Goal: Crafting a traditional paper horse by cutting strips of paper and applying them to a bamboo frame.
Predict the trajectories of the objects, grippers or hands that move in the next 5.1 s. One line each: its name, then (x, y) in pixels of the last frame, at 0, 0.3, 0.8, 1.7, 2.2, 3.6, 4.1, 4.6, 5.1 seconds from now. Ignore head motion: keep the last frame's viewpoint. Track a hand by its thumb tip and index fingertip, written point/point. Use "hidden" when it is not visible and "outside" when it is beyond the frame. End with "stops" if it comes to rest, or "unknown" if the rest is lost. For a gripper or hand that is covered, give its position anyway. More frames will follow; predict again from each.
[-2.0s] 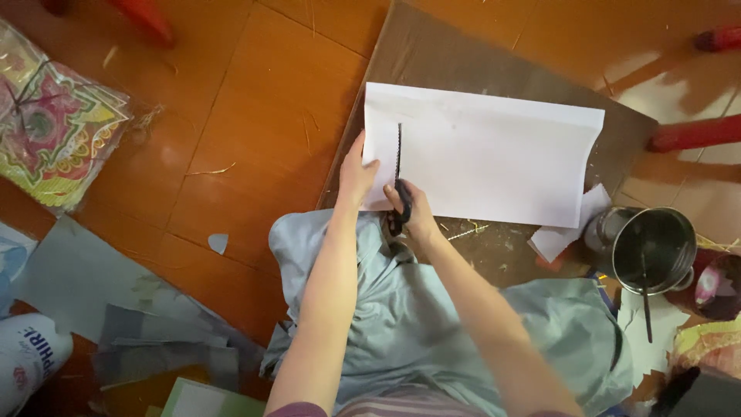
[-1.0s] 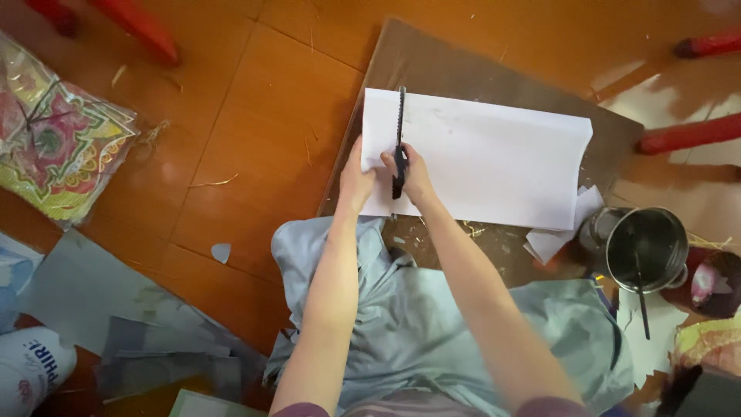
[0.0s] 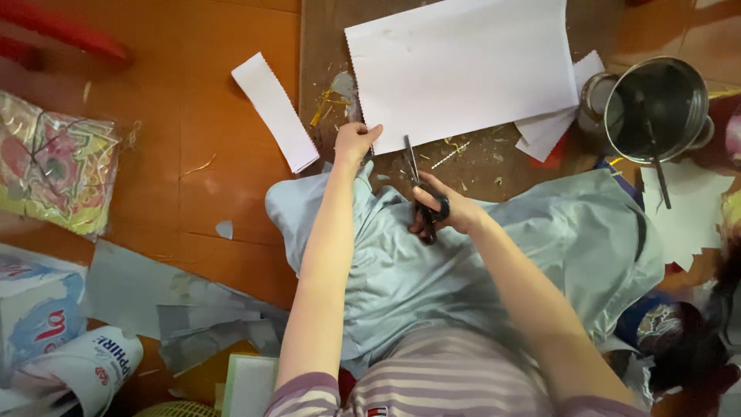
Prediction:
black-handled pinking shears: (420, 191) (414, 187) (409, 180) (393, 165) (393, 141) (386, 106) (455, 142) (468, 143) (473, 139)
folded white paper sheet: (461, 67) (457, 71) (457, 74) (451, 102) (451, 109) (452, 115) (463, 99) (463, 99) (471, 90)
white zigzag-edged paper strip: hidden hidden hidden hidden hidden (369, 112) (232, 113) (245, 126) (247, 132)
left hand: (379, 128)/(369, 135) (385, 139)/(374, 122) (380, 138)/(371, 112) (378, 134)/(354, 102) (379, 137)/(362, 102) (365, 137)/(353, 102) (285, 114)/(229, 110) (275, 120)/(252, 118) (394, 126)/(377, 126)
right hand: (415, 189)/(414, 176) (409, 187)/(410, 171) (399, 190)/(405, 164) (387, 172)/(393, 154) (383, 148)/(394, 126) (371, 117)/(388, 89) (436, 154)/(457, 139) (449, 162)/(465, 152) (456, 159)/(470, 150)

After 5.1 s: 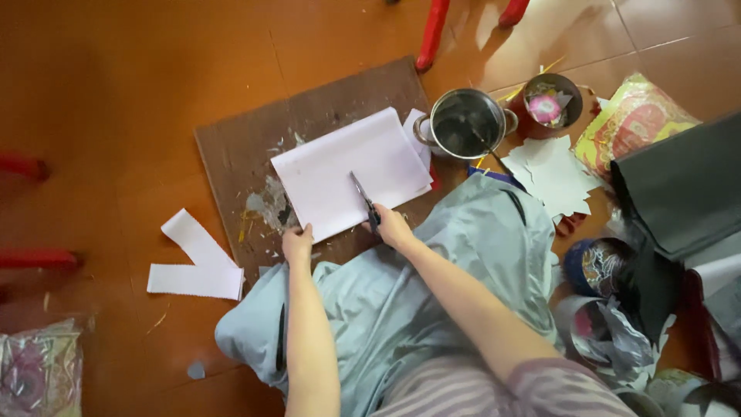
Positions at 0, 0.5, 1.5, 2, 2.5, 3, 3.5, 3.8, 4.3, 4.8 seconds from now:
black-handled pinking shears: (368, 205) (369, 227) (342, 246) (339, 253) (329, 237) (326, 228) (313, 201) (311, 199) (340, 199) (378, 207)
folded white paper sheet: (352, 173) (344, 180) (333, 170) (341, 182) (342, 182) (346, 189) (354, 185) (361, 184) stops
white zigzag-edged paper strip: hidden hidden hidden hidden hidden hidden (300, 209) (300, 209) (223, 240) (180, 290)
left hand: (311, 225)/(300, 231) (321, 234)/(303, 225) (316, 232)/(299, 213) (310, 229)/(281, 213) (313, 231)/(286, 216) (314, 233)/(287, 215) (315, 235)/(291, 215) (316, 233)/(291, 216) (234, 251)/(194, 238) (277, 242)/(268, 238)
right hand: (364, 225)/(372, 213) (361, 246)/(368, 223) (336, 254)/(339, 236) (334, 261)/(335, 242) (327, 241)/(328, 227) (318, 234)/(321, 216) (307, 212)/(311, 195) (302, 209)/(306, 188) (332, 213)/(334, 184) (374, 227)/(378, 196)

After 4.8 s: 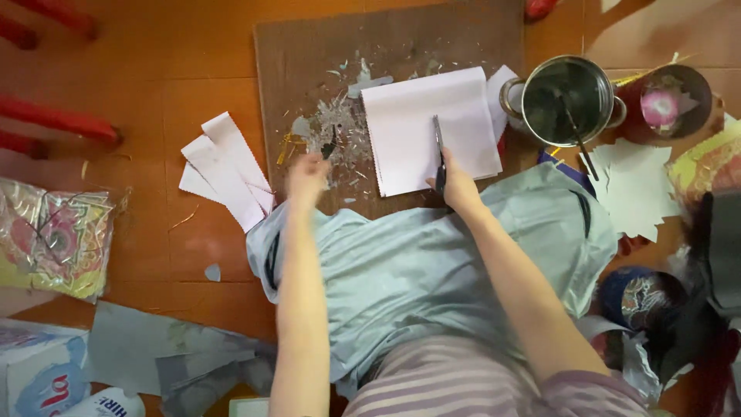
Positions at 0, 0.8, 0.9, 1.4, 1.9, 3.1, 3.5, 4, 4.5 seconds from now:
black-handled pinking shears: (441, 161) (439, 180) (446, 183) (428, 222) (406, 210) (390, 194) (388, 179) (389, 149) (385, 136)
folded white paper sheet: (431, 131) (417, 131) (409, 124) (412, 116) (410, 119) (408, 139) (407, 138) (415, 142) (426, 143)
left hand: (324, 165)/(316, 157) (383, 170)/(367, 155) (378, 168)/(362, 151) (384, 171)/(362, 145) (378, 177)/(364, 144) (375, 170)/(357, 145) (376, 170)/(355, 145) (380, 175)/(362, 144) (379, 173)/(362, 142)
right hand: (429, 181)/(445, 148) (429, 197)/(440, 161) (437, 201)/(449, 163) (424, 232)/(421, 203) (400, 211)/(405, 196) (383, 198)/(389, 179) (380, 184)/(385, 164) (378, 159)/(387, 139) (371, 146)/(385, 119)

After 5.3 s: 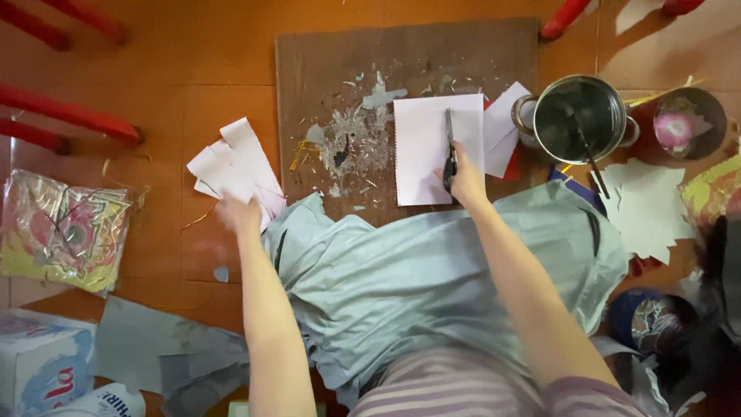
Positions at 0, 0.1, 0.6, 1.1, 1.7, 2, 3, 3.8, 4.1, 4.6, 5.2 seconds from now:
black-handled pinking shears: (450, 156) (450, 155) (454, 152) (440, 196) (412, 203) (411, 206) (414, 172) (414, 145) (412, 150) (456, 168) (453, 172)
folded white paper sheet: (439, 149) (439, 149) (444, 148) (398, 122) (400, 122) (401, 126) (421, 151) (438, 154) (438, 154) (438, 154) (435, 161)
white zigzag-edged paper strip: hidden hidden hidden hidden hidden hidden hidden (393, 152) (369, 148) (226, 201) (226, 201)
left hand: (259, 200)/(230, 191) (295, 179)/(283, 168) (424, 182)/(411, 180) (392, 170)/(376, 151) (394, 168)/(370, 142) (394, 172)/(376, 146) (400, 182)/(380, 153) (401, 184)/(383, 154) (374, 176)/(354, 146) (269, 207)/(240, 200) (429, 197)/(417, 192)
right hand: (434, 172)/(454, 142) (435, 171)/(455, 141) (439, 171)/(461, 141) (433, 211)/(441, 178) (404, 208)/(411, 188) (402, 209)/(408, 187) (403, 177)/(415, 163) (399, 153)/(411, 132) (401, 156)/(413, 133) (443, 186)/(461, 154) (440, 190)/(460, 159)

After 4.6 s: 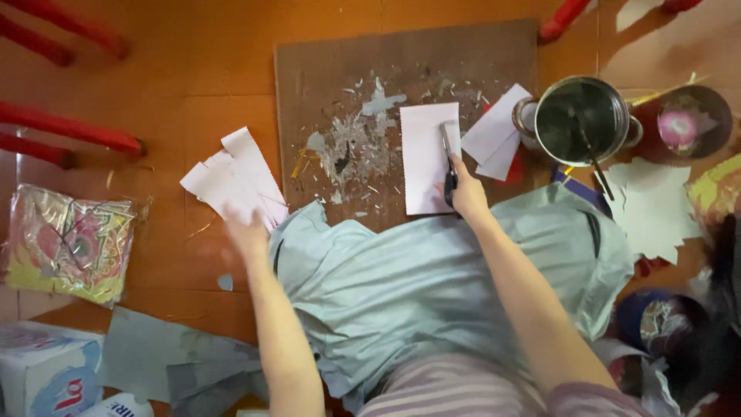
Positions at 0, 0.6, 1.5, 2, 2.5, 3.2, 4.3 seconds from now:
black-handled pinking shears: (449, 168) (446, 171) (419, 221) (411, 210) (408, 204) (403, 180) (412, 154)
folded white paper sheet: (431, 159) (428, 162) (371, 134) (380, 134) (387, 144) (395, 152) (425, 157)
left hand: (263, 210)/(234, 203) (423, 197)/(411, 192) (390, 174)/(373, 165) (395, 179)/(378, 168) (394, 184)/(377, 170) (396, 191)/(384, 169) (375, 187)/(353, 163)
right hand: (436, 186)/(453, 154) (433, 190)/(452, 158) (407, 234)/(416, 202) (397, 221)/(405, 195) (396, 215)/(401, 189) (393, 189)/(400, 170) (401, 163)/(411, 137)

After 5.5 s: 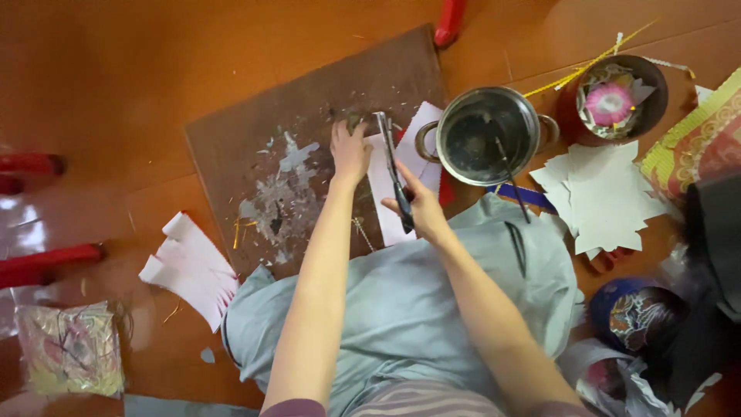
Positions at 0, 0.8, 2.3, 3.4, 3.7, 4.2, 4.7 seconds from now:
black-handled pinking shears: (395, 176) (351, 293) (353, 306) (327, 382) (336, 366) (346, 354) (354, 348)
folded white paper sheet: (388, 189) (285, 246) (281, 282) (294, 302) (288, 308) (292, 312) (293, 321)
left hand: (367, 146)/(364, 125) (260, 247)/(244, 220) (273, 281)/(269, 267) (286, 297)/(302, 272) (287, 298)/(268, 266) (293, 309)/(259, 268) (291, 334)/(289, 293)
right hand: (382, 204)/(395, 161) (376, 347)/(348, 255) (349, 341)/(343, 265) (350, 371)/(315, 369) outside/(325, 361) outside/(339, 338) (382, 389)/(348, 349)

